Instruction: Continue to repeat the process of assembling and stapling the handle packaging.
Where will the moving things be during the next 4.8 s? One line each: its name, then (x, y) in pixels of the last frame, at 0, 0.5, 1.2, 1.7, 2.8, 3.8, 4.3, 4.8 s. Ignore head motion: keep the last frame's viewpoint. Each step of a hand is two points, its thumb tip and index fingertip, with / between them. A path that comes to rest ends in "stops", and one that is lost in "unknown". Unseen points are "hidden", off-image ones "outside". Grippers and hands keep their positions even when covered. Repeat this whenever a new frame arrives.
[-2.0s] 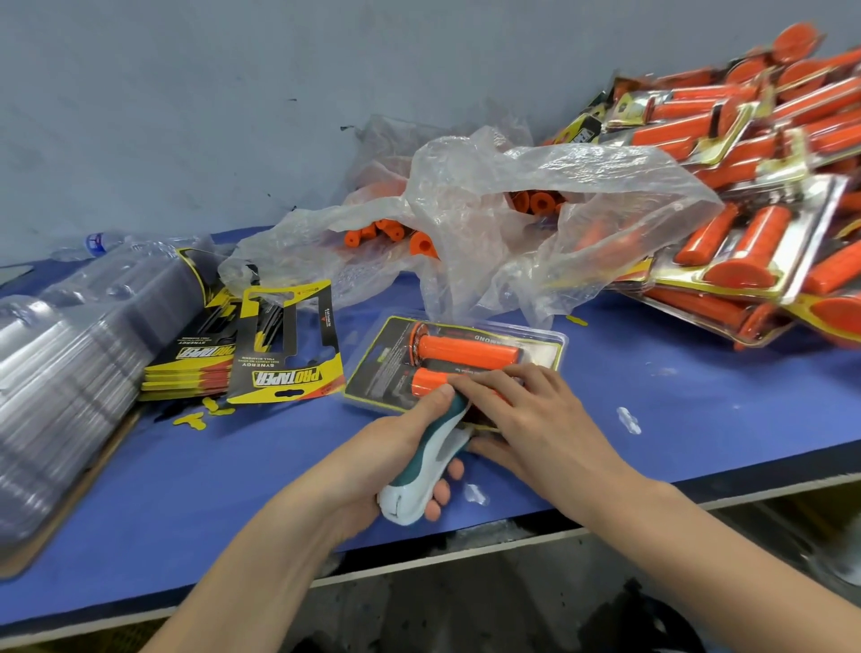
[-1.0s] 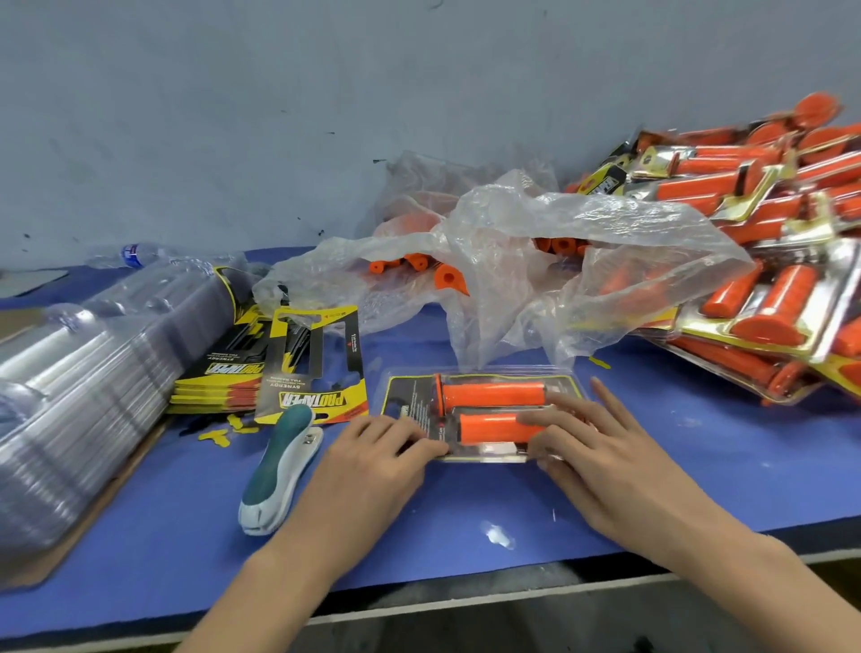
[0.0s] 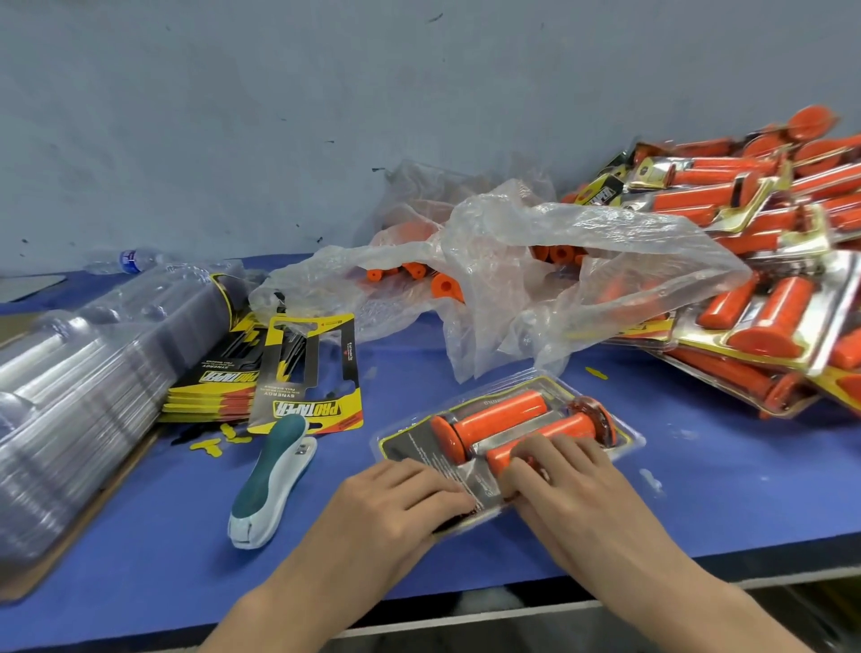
teal and white stapler: (270, 482) (270, 482) (270, 482) (270, 482) (270, 482) (270, 482) (271, 459) (182, 520)
blister pack of orange grips: (509, 444) (498, 461) (490, 480) (504, 430) (479, 433) (424, 420) stops
left hand: (456, 519)/(471, 506) (401, 488)/(423, 476) (395, 507)/(401, 459) (403, 449)/(409, 445) (404, 472)/(390, 475) (380, 463)/(390, 458) (291, 461)/(257, 450) (319, 477)/(311, 416)
right hand: (524, 494)/(514, 486) (518, 498)/(497, 483) (549, 518)/(547, 520) (653, 414)/(609, 381) (536, 461)/(549, 473) (510, 461)/(518, 467) (505, 476)/(499, 480) (490, 480)/(489, 479)

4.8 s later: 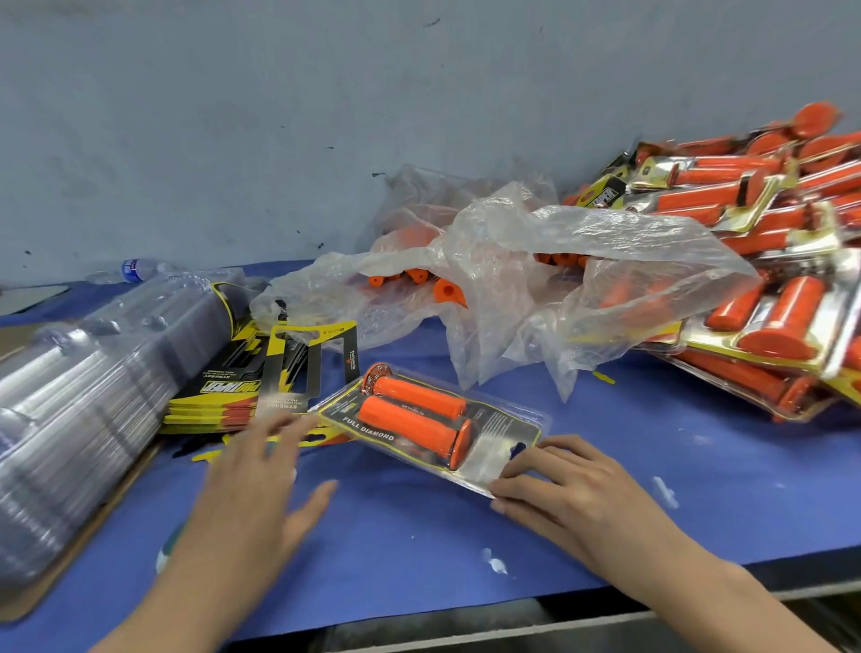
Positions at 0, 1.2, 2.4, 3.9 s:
teal and white stapler: (182, 539) (225, 513) (246, 487) (402, 547)
blister pack of orange grips: (430, 428) (418, 441) (423, 440) (425, 433)
left hand: (322, 490)/(313, 427) (402, 497)/(410, 490) (279, 483)/(270, 462) (444, 465)/(454, 536)
right hand: (497, 492)/(496, 490) (561, 465)/(502, 448) (506, 484)/(465, 483) (453, 509)/(439, 453)

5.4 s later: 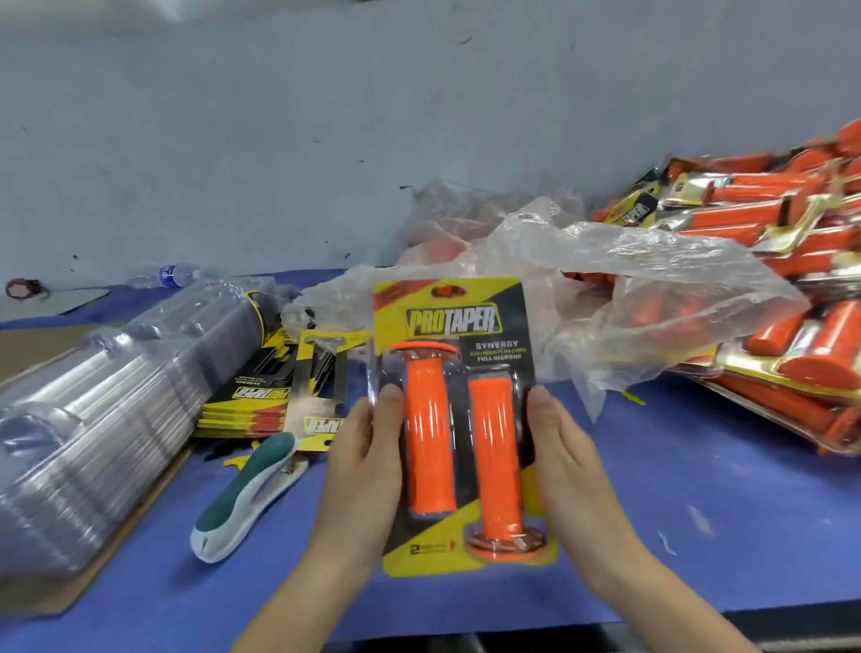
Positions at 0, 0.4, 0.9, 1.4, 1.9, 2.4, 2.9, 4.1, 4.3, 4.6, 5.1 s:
blister pack of orange grips: (460, 424) (472, 482) (482, 495) (491, 454) (510, 415) (629, 256) (767, 179) stops
clear plastic clamshell: hidden hidden hidden hidden hidden hidden hidden (90, 345) (73, 358) (80, 360) (80, 359)
left hand: (394, 387)/(417, 422) (391, 384)/(409, 412) (394, 390)/(417, 412) (398, 397)/(450, 428) (444, 396)/(484, 416) (676, 269)/(678, 301) outside (57, 381)/(73, 378) (45, 418)/(24, 402) (62, 407)/(42, 387) (59, 404)/(40, 386)
right hand: (535, 391)/(490, 414) (525, 417)/(487, 448) (524, 424)/(519, 467) (553, 411)/(511, 443) (619, 363)/(558, 402) outside/(841, 306) outside/(816, 324) (273, 455)/(263, 449) (300, 454)/(287, 445) (310, 453)/(294, 445) (311, 453)/(291, 445)

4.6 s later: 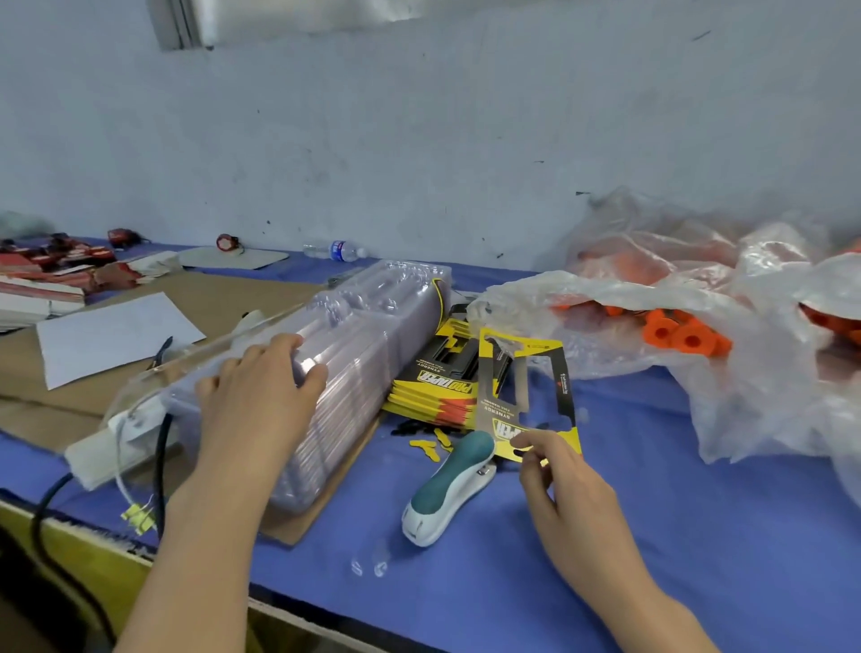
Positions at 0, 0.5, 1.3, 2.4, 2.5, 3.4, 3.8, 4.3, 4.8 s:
clear plastic clamshell: (336, 320) (342, 320) (336, 311) (534, 88) (739, 46) outside outside outside outside
yellow and black insert card: (526, 394) (526, 394) (526, 394) (526, 394) (526, 394) (526, 394) (526, 394) (526, 394) (514, 378)
left hand: (319, 360)/(299, 337) (318, 357)/(300, 336) (301, 328)/(286, 315) (293, 229)/(319, 218) (357, 262)/(386, 247) (591, 459)/(596, 458) (570, 465)/(581, 468) (499, 397)/(476, 393) (490, 395)/(483, 412)
right hand: (521, 463)/(507, 450) (521, 463)/(505, 450) (473, 457)/(453, 427) (529, 138)/outside (640, 98)/outside outside outside/(822, 465) (826, 466)/(787, 443) (801, 462)/(763, 437)

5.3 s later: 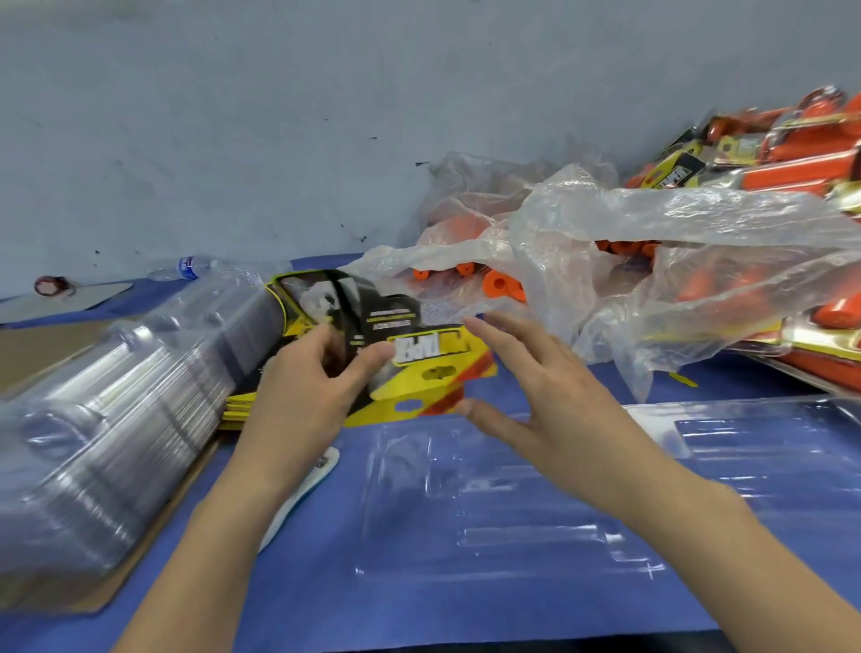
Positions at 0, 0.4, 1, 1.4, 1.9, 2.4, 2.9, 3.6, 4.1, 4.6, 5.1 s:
yellow and black insert card: (390, 350) (444, 397) (330, 350) (197, 289) (290, 355) (304, 370) stops
yellow and black insert card: (336, 303) (471, 329) (545, 284) (560, 292) (536, 328) (478, 354) (359, 323) (498, 493) (513, 498) (495, 497) (497, 500)
left hand: (397, 339)/(346, 375) (421, 343)/(392, 382) (268, 334)/(277, 344) (154, 327)/(144, 316) (340, 327)/(365, 380) (421, 349)/(433, 362) (277, 294)/(315, 311) (490, 402)/(489, 401) (604, 529)/(601, 439) (637, 545)/(645, 480) (667, 559)/(659, 506)
right hand: (462, 401)/(462, 319) (482, 353)/(467, 302) (644, 222)/(598, 249) (657, 222)/(598, 249) (628, 266)/(542, 278) (549, 368)/(515, 368) (538, 398)/(552, 317) (623, 364)/(598, 323) (616, 392)/(588, 377) (624, 404)/(605, 424) (624, 410)/(602, 431)

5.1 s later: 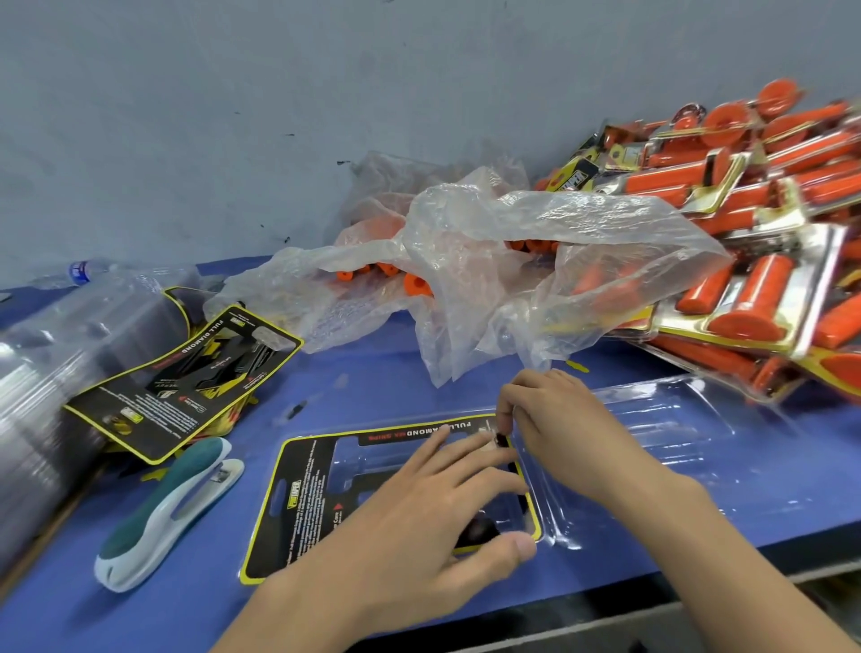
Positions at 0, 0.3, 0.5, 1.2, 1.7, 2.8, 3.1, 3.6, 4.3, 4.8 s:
left hand: (533, 533)/(536, 485) (326, 406)/(336, 395) (239, 438)/(264, 427) (274, 449)/(294, 454) (249, 470)/(256, 452) (289, 469)/(309, 445) (287, 457)/(308, 447) (269, 494)/(289, 456) (391, 389)/(412, 374) (568, 245)/(576, 254)
right hand: (515, 398)/(497, 419) (509, 398)/(484, 405) (460, 401)/(429, 393) (416, 433)/(400, 423) (421, 431)/(402, 422) (422, 432)/(403, 421) (422, 431)/(403, 421) (419, 426)/(401, 413) (539, 337)/(504, 341) (605, 230)/(600, 226)

